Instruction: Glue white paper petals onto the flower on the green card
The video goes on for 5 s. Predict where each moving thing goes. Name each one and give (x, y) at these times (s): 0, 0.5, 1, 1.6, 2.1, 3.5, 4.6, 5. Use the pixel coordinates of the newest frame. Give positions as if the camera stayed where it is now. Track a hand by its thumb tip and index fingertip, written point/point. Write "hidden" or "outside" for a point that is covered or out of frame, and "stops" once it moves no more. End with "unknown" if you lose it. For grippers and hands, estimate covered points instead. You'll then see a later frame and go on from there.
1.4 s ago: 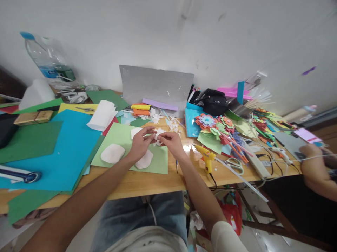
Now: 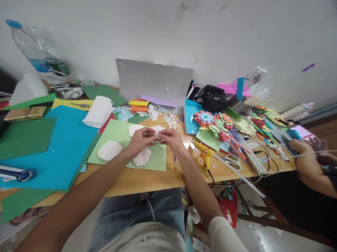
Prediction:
white paper petal: (157, 135) (157, 136) (157, 135) (157, 135) (156, 135) (170, 124) hidden hidden
left hand: (159, 136)/(156, 133) (156, 137)/(155, 136) (157, 136)/(156, 135) (155, 136)/(156, 136) (156, 134)/(156, 133) (146, 130)/(147, 133) stops
right hand: (158, 135)/(158, 135) (161, 132)/(159, 132) (158, 134)/(158, 134) (160, 132)/(159, 133) (157, 134)/(158, 132) (171, 116)/(170, 118) (161, 112)/(158, 113) (157, 117)/(156, 116)

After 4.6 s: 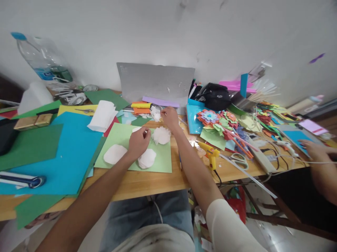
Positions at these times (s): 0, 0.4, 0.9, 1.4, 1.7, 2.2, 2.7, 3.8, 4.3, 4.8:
white paper petal: (156, 115) (156, 115) (158, 115) (153, 120) (152, 129) (156, 133) (156, 134) (156, 133) stops
left hand: (150, 131)/(151, 133) (150, 131)/(151, 133) (149, 132)/(151, 134) (149, 124)/(148, 121) (152, 127)/(149, 123) (155, 130)/(154, 128) (156, 129)/(154, 132) (158, 130)/(153, 134) (156, 129)/(154, 132) (157, 130)/(155, 131)
right hand: (163, 113)/(160, 114) (160, 118)/(159, 118) (163, 114)/(160, 115) (156, 120)/(156, 121) (156, 127)/(155, 128) (157, 129)/(156, 131) (157, 129)/(158, 130) (159, 128)/(158, 130) (159, 127)/(159, 130) (158, 128)/(156, 132)

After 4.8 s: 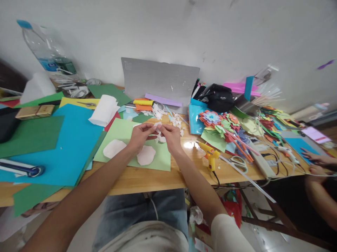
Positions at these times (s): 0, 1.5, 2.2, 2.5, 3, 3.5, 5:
white paper petal: (158, 128) (169, 121) (166, 123) (157, 126) (155, 128) (156, 130) (153, 130)
left hand: (158, 127)/(156, 128) (153, 119)/(152, 119) (151, 113)/(150, 119) (155, 122)/(159, 130) (155, 124)/(156, 128) (156, 129)/(155, 130) (153, 128)/(152, 125)
right hand: (159, 125)/(157, 129) (168, 120)/(167, 123) (167, 121)/(166, 123) (161, 127)/(157, 130) (160, 126)/(159, 126) (158, 129)/(158, 128) (157, 131)/(153, 129)

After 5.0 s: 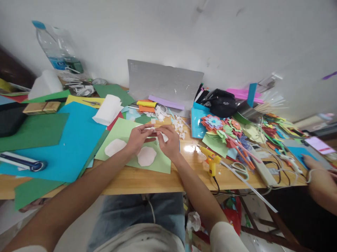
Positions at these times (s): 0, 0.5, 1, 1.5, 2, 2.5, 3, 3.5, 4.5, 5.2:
white paper petal: (155, 131) (157, 136) (158, 134) (159, 134) (159, 134) (158, 134) (159, 135) (158, 133) (176, 126) (182, 126)
left hand: (156, 130)/(155, 126) (157, 134)/(156, 128) (158, 135)/(156, 130) (159, 133)/(157, 133) (160, 135)/(158, 135) (159, 134)/(156, 132) (158, 134)/(157, 133) (157, 132)/(157, 130) (157, 131)/(155, 134) (152, 131)/(153, 136)
right hand: (159, 132)/(155, 130) (156, 135)/(157, 135) (158, 133)/(158, 133) (159, 133)/(159, 133) (160, 134)/(159, 132) (160, 133)/(159, 131) (161, 133)/(160, 132) (160, 132)/(160, 131) (176, 123)/(175, 125) (185, 124)/(182, 124)

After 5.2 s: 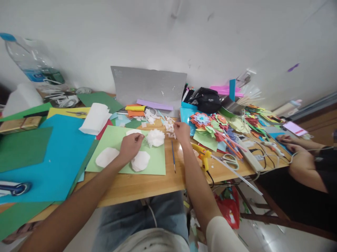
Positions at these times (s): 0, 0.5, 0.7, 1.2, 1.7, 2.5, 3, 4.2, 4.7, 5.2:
white paper petal: (151, 118) (150, 124) (149, 127) (147, 134) (147, 136) (147, 135) (147, 135) (150, 137) stops
left hand: (143, 136)/(144, 140) (141, 137)/(144, 141) (141, 137)/(144, 140) (144, 131)/(146, 131) (146, 135)/(144, 134) (145, 135)/(143, 134) (145, 134)/(143, 130) (150, 141)/(146, 133) (150, 141)/(146, 133) (150, 138)/(148, 134)
right hand: (175, 125)/(172, 125) (144, 125)/(144, 124) (145, 123)/(145, 125) (149, 132)/(150, 134) (148, 135)/(149, 135) (151, 140)/(143, 137) (152, 139)/(143, 133) (151, 135)/(151, 138) (150, 138)/(150, 137) (150, 138)/(151, 137)

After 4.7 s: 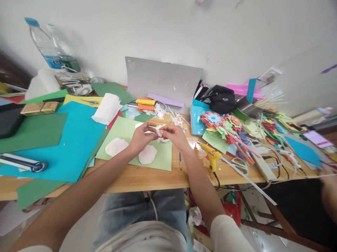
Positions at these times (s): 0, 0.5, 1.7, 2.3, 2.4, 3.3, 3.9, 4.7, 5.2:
white paper petal: (159, 131) (160, 130) (160, 132) (180, 121) (180, 122) (179, 120) (162, 129) (160, 129) (159, 129)
thin white stick: hidden (154, 129) hidden (135, 109) (133, 105) (134, 106) (156, 126) hidden hidden
left hand: (160, 134)/(156, 127) (160, 132)/(158, 128) (160, 132)/(157, 128) (138, 113)/(139, 112) (132, 111)/(133, 110) (140, 113)/(137, 113) (163, 131)/(160, 124) (159, 128)/(156, 126) (159, 127)/(157, 125)
right hand: (160, 132)/(159, 131) (160, 132)/(161, 130) (160, 131)/(160, 132) (181, 120)/(179, 120) (183, 120)/(180, 120) (181, 120)/(178, 119) (163, 128)/(162, 127) (164, 130)/(161, 129) (165, 132)/(160, 132)

